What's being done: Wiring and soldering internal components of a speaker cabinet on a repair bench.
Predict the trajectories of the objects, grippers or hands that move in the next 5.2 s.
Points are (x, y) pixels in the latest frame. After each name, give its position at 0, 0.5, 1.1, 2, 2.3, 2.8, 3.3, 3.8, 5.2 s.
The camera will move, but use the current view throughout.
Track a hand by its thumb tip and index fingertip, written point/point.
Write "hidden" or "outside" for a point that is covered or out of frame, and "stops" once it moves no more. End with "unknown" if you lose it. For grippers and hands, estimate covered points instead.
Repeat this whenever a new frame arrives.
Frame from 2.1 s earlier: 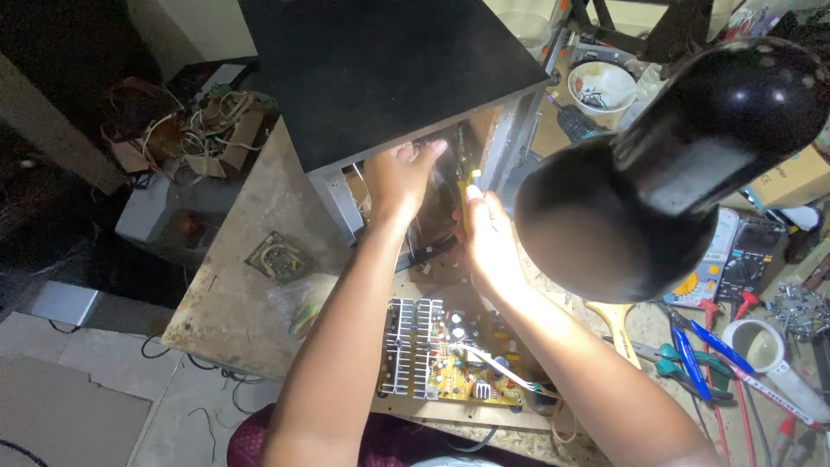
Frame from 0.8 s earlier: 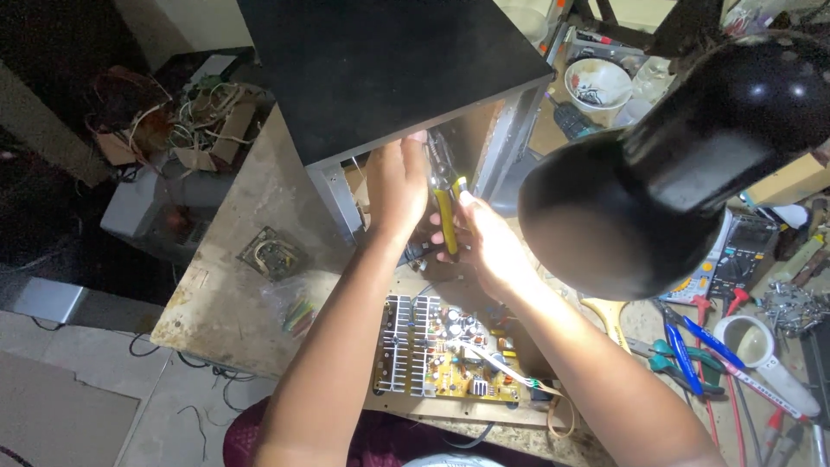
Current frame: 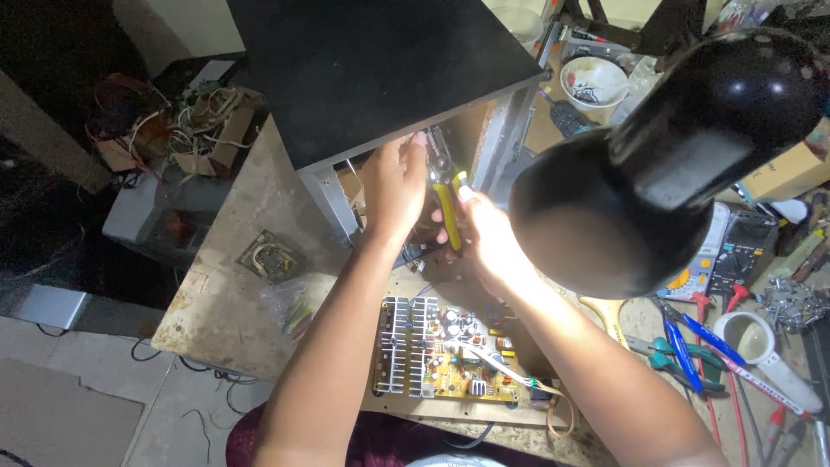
yellow-handled wire stripper: (447, 185) (453, 183) (454, 182) (452, 188) (466, 180) (541, 285) (619, 302) (618, 314) (641, 319)
speaker cabinet's internal wires: (427, 136) (432, 133) (431, 133) (424, 146) (427, 149) (438, 157) (419, 152) (422, 149) (425, 163)
left hand: (425, 132)/(423, 134) (429, 134)/(425, 137) (424, 133)/(425, 137) (452, 141)/(427, 146) (448, 138)/(414, 132) (452, 174)/(431, 148) (451, 192)/(390, 133) (440, 184)/(403, 151) (180, 378)/(123, 373)
right hand: (463, 186)/(444, 202) (464, 186)/(450, 205) (459, 189)/(449, 214) (456, 187)/(445, 217) (468, 187)/(454, 213) (542, 300)/(542, 291) (607, 329)/(634, 312) (605, 336)/(639, 331) (779, 370)/(785, 358)

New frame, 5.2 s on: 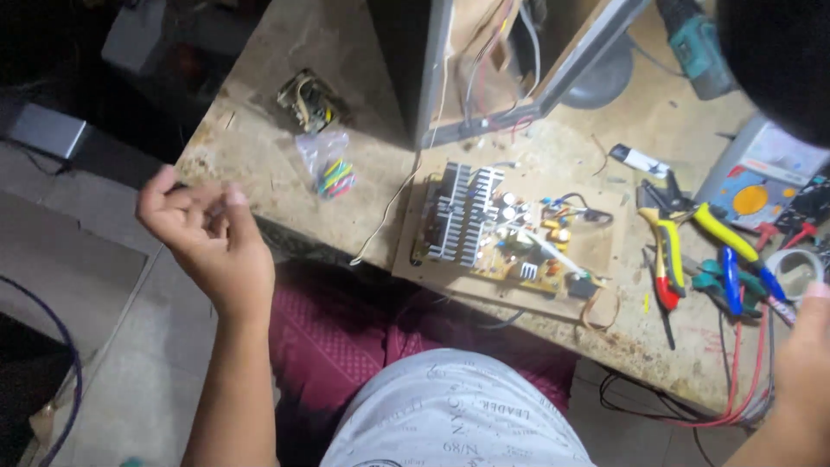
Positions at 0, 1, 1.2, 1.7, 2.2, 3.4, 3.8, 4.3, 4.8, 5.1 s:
grey soldering iron: hidden outside outside outside outside (674, 199) (654, 170) (656, 170) (628, 102) (621, 93)
length of solder wire: hidden hidden hidden hidden (258, 217) (394, 280) (420, 232) (439, 208) (451, 165) (455, 158)
speaker cabinet's internal wires: (499, 45) (499, 45) (499, 45) (499, 45) (499, 45) (499, 45) (499, 45) (506, 27) (531, 33) (537, 31)
right hand: (814, 297)/(822, 289) outside outside outside outside (676, 217)/(686, 198) (653, 179)/(679, 169) (665, 187)/(677, 167) (651, 131)/(644, 117) (643, 111)/(631, 102)

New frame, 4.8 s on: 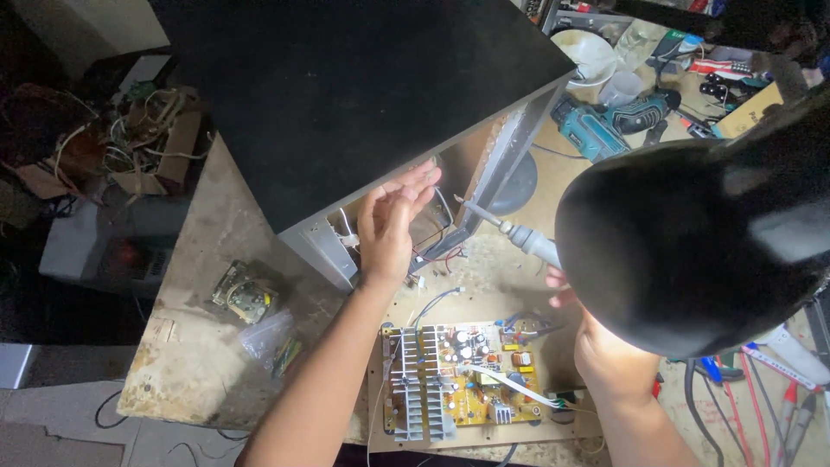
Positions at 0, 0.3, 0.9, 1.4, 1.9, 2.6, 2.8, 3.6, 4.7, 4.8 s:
grey soldering iron: (547, 250) (538, 233) (528, 227) (537, 243) stops
left hand: (410, 193)/(421, 176) (415, 182)/(427, 162) (410, 173)/(422, 156) (432, 199)/(438, 189) stops
right hand: (580, 280)/(568, 264) (565, 251)/(551, 241) (543, 246)/(535, 245) (558, 262)/(550, 245) (550, 258)/(544, 243) (556, 252)/(547, 243) stops

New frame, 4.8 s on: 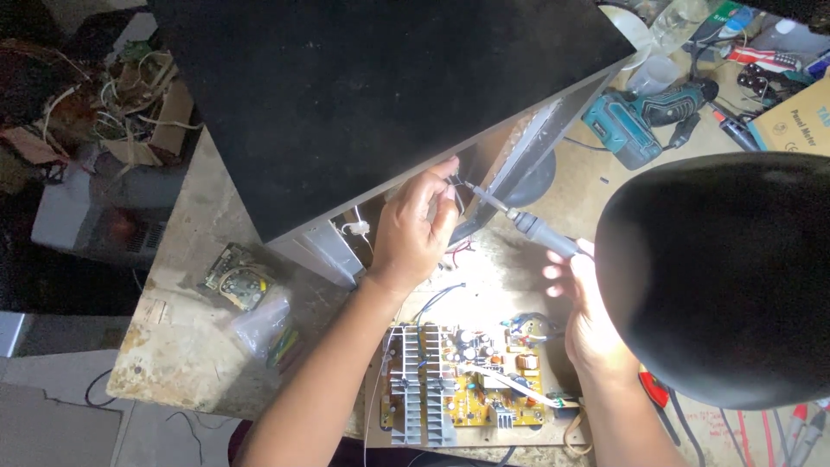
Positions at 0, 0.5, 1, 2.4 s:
length of solder wire: (381, 362) (379, 363) (378, 364) (369, 388)
right hand: (581, 256)/(572, 242) (578, 255)/(568, 244) (578, 257)/(568, 245) (563, 271)/(569, 245)

